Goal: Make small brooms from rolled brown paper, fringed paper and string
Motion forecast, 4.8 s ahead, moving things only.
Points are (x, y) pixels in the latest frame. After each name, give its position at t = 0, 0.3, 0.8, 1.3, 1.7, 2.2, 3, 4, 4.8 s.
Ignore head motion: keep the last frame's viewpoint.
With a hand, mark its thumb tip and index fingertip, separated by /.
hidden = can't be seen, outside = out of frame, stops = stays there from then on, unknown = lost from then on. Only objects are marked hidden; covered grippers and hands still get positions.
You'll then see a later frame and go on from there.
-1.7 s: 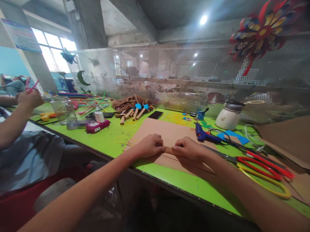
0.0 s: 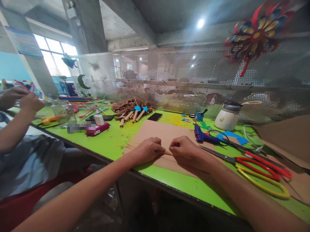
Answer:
right hand: (174, 151)/(170, 153) (176, 152)/(173, 156) (174, 152)/(168, 147) (178, 154)/(169, 147) (180, 154)/(173, 145) (180, 153)/(173, 147) (179, 155)/(176, 155) (175, 152)/(174, 155) (175, 151)/(176, 155)

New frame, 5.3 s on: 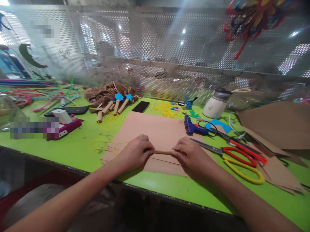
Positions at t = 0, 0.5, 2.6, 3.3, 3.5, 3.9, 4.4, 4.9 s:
rolled brown paper broom with yellow string: (155, 151) (155, 152) (156, 150) (156, 148) (156, 147) (158, 147) stops
left hand: (155, 151)/(155, 153) (154, 151)/(154, 153) (154, 147)/(152, 151) (158, 146)/(153, 152) stops
right hand: (174, 152)/(174, 157) (176, 154)/(178, 158) (175, 150)/(177, 156) (177, 149)/(177, 153) (177, 148)/(179, 155) (177, 147)/(176, 152) (177, 145)/(177, 150) (179, 146)/(178, 150)

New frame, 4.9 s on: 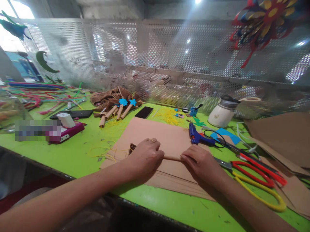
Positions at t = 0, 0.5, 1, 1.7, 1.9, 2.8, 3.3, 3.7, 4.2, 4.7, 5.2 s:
left hand: (162, 156)/(158, 161) (163, 155)/(159, 159) (164, 154)/(161, 154) (160, 153)/(159, 155) (160, 151)/(157, 154) (161, 151)/(156, 156) (160, 153)/(156, 156) (158, 157)/(157, 158) (158, 156)/(157, 156) (158, 157)/(157, 158) (161, 156)/(156, 159)
right hand: (184, 157)/(183, 161) (186, 159)/(182, 160) (185, 159)/(182, 161) (184, 155)/(185, 163) (184, 155)/(185, 162) (187, 155)/(185, 159) (186, 156)/(185, 159) (186, 164)/(187, 171) (186, 164)/(189, 171) (185, 164)/(185, 169) (186, 161)/(184, 163)

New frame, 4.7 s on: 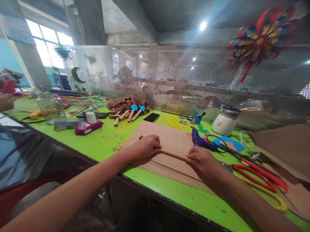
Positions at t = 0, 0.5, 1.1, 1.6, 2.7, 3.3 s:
left hand: (163, 151)/(162, 152) (166, 149)/(161, 154) (165, 149)/(160, 153) (161, 146)/(164, 143) (162, 146)/(159, 149) (163, 150)/(158, 154)
right hand: (186, 159)/(187, 165) (187, 157)/(185, 159) (189, 154)/(188, 158) (188, 157)/(189, 163) (185, 154)/(184, 155) (186, 159)/(185, 160)

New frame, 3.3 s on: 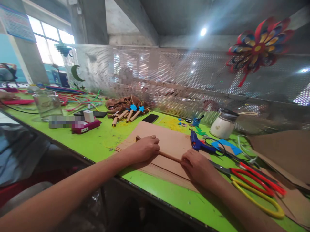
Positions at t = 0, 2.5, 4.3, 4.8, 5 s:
rolled brown paper broom with yellow string: (162, 153) (160, 158) (159, 159) (159, 157) (160, 156)
left hand: (161, 151)/(155, 156) (158, 157)/(158, 160) (154, 160)/(156, 161) (159, 154)/(155, 160) (159, 153)/(155, 160)
right hand: (184, 161)/(183, 163) (188, 166)/(185, 173) unknown

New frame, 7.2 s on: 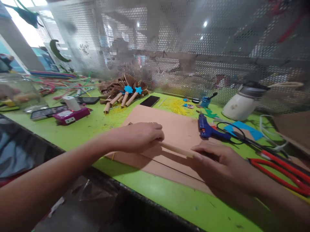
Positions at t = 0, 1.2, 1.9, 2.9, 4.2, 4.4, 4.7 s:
rolled brown paper broom with yellow string: (164, 144) (199, 110) (195, 122) (194, 124) (197, 118) (197, 117) (191, 113)
left hand: (161, 141)/(158, 146) (207, 115)/(209, 118) (203, 126)/(203, 128) (199, 126)/(198, 126) (202, 126)/(203, 125) (203, 128)/(203, 128) (197, 119)/(196, 120)
right hand: (195, 157)/(192, 161) (216, 140)/(204, 146) (194, 150)/(193, 160) (196, 154)/(186, 156) (195, 154)/(186, 155) (191, 155)/(185, 157) (197, 147)/(193, 152)

